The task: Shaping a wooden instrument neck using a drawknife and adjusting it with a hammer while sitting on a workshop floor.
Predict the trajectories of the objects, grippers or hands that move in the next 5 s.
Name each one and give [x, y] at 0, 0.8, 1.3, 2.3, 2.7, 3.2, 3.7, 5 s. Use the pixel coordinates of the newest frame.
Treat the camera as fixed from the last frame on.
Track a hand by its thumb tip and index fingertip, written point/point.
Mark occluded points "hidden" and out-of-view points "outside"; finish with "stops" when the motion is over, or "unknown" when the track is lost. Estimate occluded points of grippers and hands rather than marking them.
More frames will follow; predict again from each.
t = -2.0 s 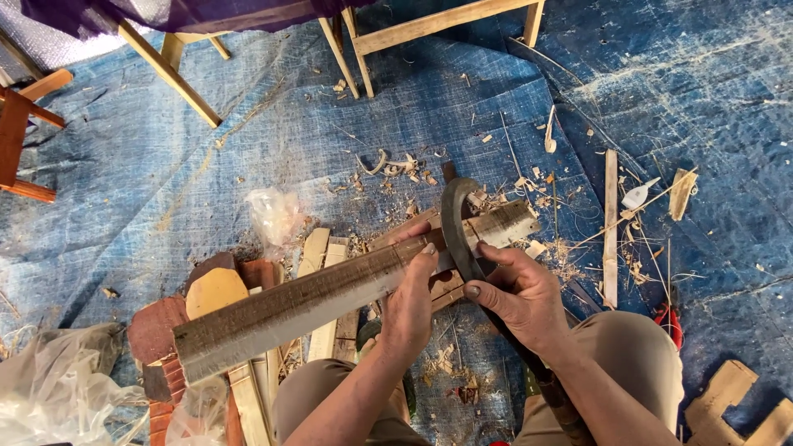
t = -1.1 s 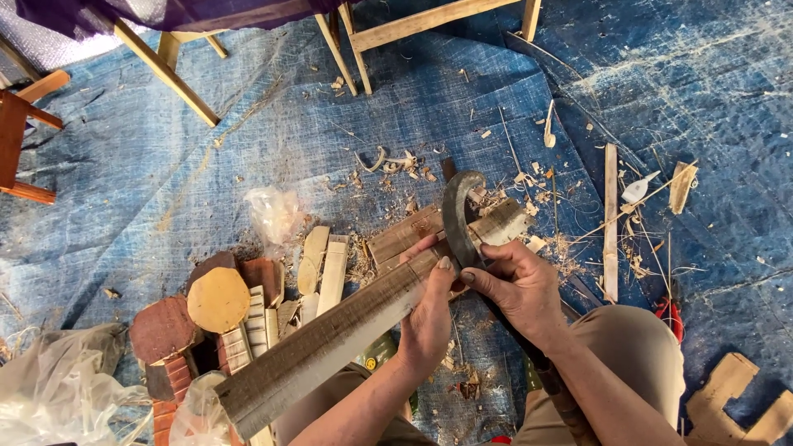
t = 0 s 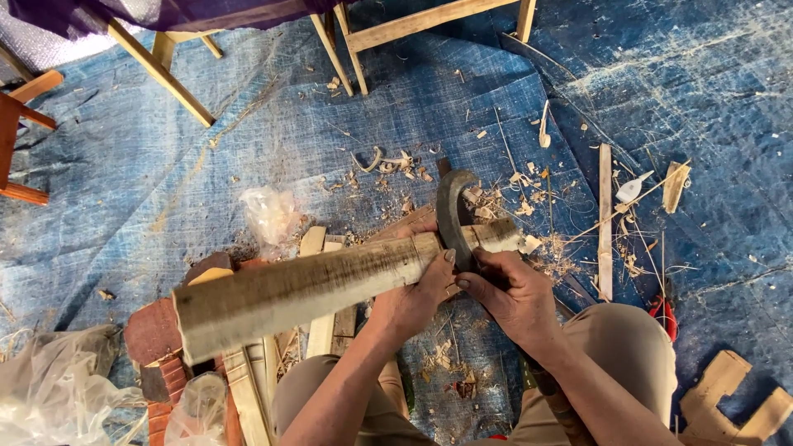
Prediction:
long wooden instrument neck: [347, 285] [309, 259] [331, 289] [328, 209] [407, 223] [450, 208] [446, 235] [413, 214]
curved long-handled knife: [502, 310] [564, 299] [537, 314] [472, 423] outside [488, 438] [482, 439] [504, 420]
left hand: [448, 249]/[445, 231] [401, 218]/[395, 218] [394, 209]/[375, 195] [379, 192]/[366, 179] [433, 198]/[427, 178] [450, 216]/[437, 193] [439, 232]/[431, 213] [386, 229]/[369, 224]
right hand: [465, 274]/[470, 260] [570, 229]/[526, 239] [502, 255]/[504, 248] [466, 387]/[463, 383] [477, 429]/[475, 407] [472, 405]/[474, 389] [467, 425]/[468, 407] [461, 351]/[459, 350]

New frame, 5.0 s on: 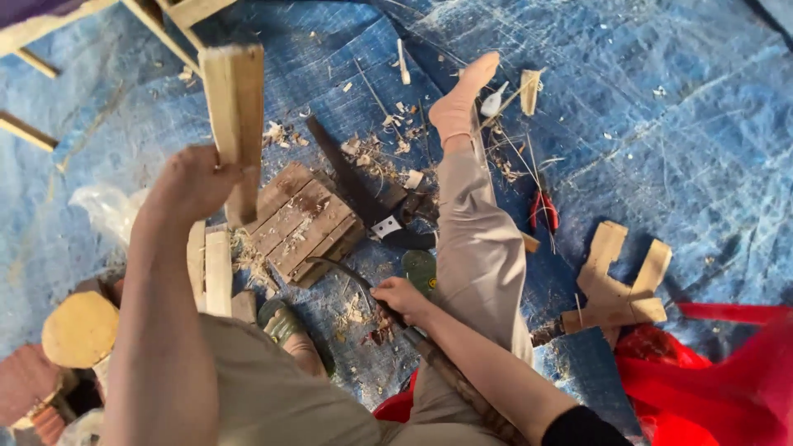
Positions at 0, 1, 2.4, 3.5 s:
long wooden instrument neck: [235, 130] [257, 114] [404, 189] [394, 198]
curved long-handled knife: [409, 330] [464, 288] [441, 276] [441, 276]
left hand: [239, 172]/[224, 174] [277, 144]/[270, 160] [297, 142]/[273, 121] [368, 204]/[367, 167]
right hand: [373, 292]/[374, 293] [428, 239]/[438, 244] [412, 226]/[416, 231] [571, 236]/[580, 234]

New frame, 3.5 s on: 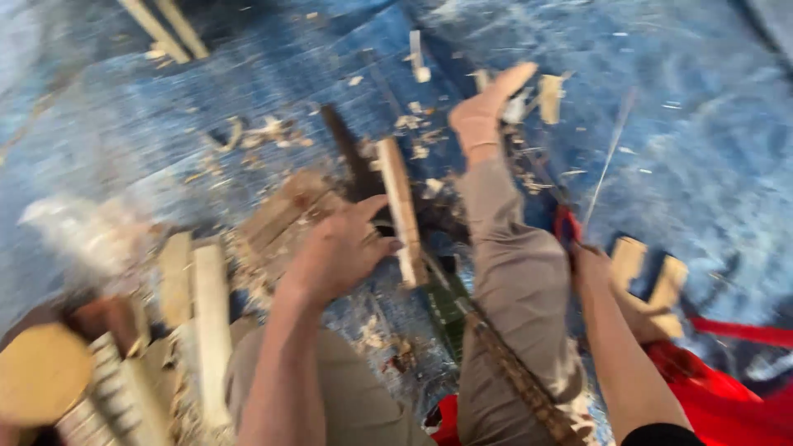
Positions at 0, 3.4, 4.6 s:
thin metal wire: [608, 164] [275, 124] [275, 124]
left hand: [395, 247]/[389, 199] [331, 325]/[336, 278] [353, 371]/[355, 317]
right hand: [565, 244]/[574, 242] [536, 225]/[545, 212] [514, 178]/[519, 184]

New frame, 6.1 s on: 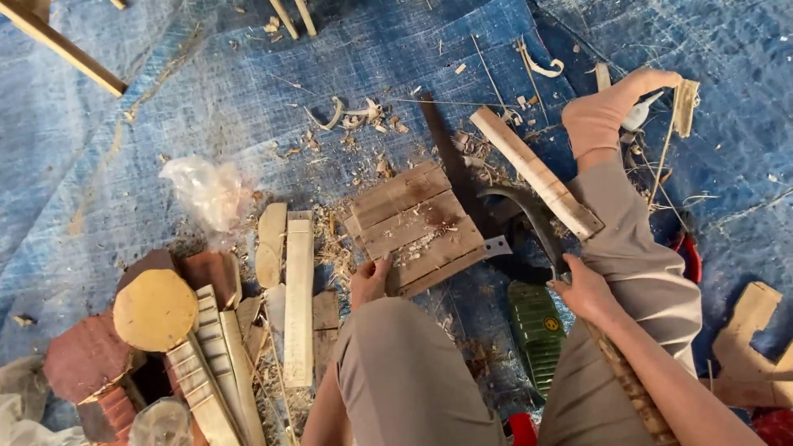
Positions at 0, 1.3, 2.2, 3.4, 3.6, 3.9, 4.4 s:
long wooden instrument neck: [537, 172] [537, 167] [472, 155] [525, 237] [540, 233] [550, 240] [550, 239]
curved long-handled knife: [585, 310] [586, 297] [564, 269] [569, 349] [566, 349] [563, 353] [560, 349]
left hand: [391, 256]/[382, 261] [350, 263]/[340, 258] [484, 232]/[482, 230] [490, 265]/[481, 264] [500, 274]/[486, 265] [498, 279]/[487, 278] [494, 283]/[485, 282]
right hand: [559, 279]/[569, 257] [572, 218]/[587, 183] [534, 253]/[540, 225] [559, 337]/[550, 312] [553, 338]/[534, 272] stops

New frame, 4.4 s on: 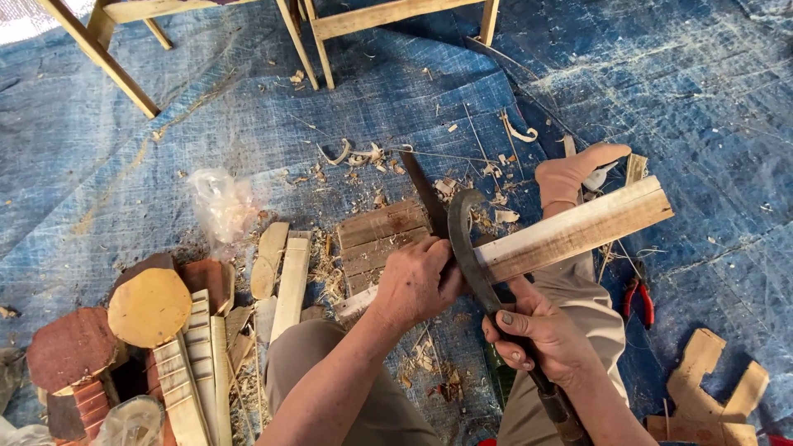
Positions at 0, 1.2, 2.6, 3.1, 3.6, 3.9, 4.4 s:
long wooden instrument neck: [508, 254] [506, 262] [494, 259] [500, 258] [381, 198] [422, 227] [481, 231]
curved long-handled knife: [508, 326] [513, 324] [505, 327] [519, 326] [557, 321] [520, 309] [536, 307]
left hand: [455, 266]/[448, 263] [463, 278]/[460, 271] [455, 278]/[444, 266] [471, 276]/[463, 270] [416, 213]/[416, 213] [449, 231]/[453, 235] [449, 231]/[464, 250]
right hand: [499, 318]/[486, 264] [504, 300]/[499, 297] [494, 300]/[479, 277] [508, 279]/[495, 284] [548, 284]/[528, 288] [512, 271]/[480, 250] [527, 273]/[512, 236]

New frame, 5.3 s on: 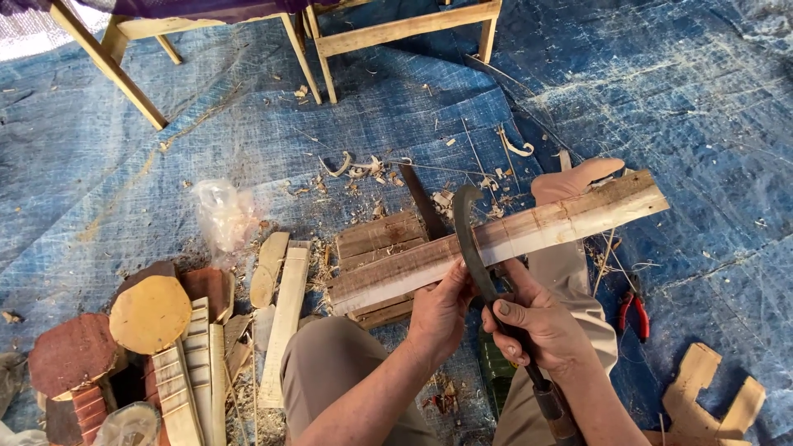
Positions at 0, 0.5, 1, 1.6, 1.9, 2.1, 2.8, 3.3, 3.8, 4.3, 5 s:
long wooden instrument neck: [496, 244] [502, 244] [489, 255] [473, 269] [481, 258] [479, 261] [486, 266] [469, 287] [487, 262] [494, 263] [495, 267]
curved long-handled knife: [508, 322] [509, 322] [506, 321] [507, 321] [520, 325] [512, 330] [510, 326] [507, 325] [525, 322] [520, 325] [516, 326]
left hand: [461, 266]/[474, 271] [465, 265]/[476, 270] [464, 280]/[479, 280] [471, 282]/[481, 297] [461, 274]/[480, 292] [464, 277]/[481, 289] [469, 286]/[485, 295] [475, 293]/[492, 310] [466, 279]/[483, 286] [466, 283]/[479, 292] [467, 289]/[484, 292]
right hand: [497, 303]/[484, 253] [504, 303]/[489, 255] [498, 300]/[486, 266] [498, 293]/[491, 277] [526, 301]/[504, 266] [506, 310]/[487, 260] [505, 310]/[489, 271] [495, 300]/[493, 290] [532, 309]/[490, 264] [522, 313]/[488, 273] [515, 320]/[489, 277]

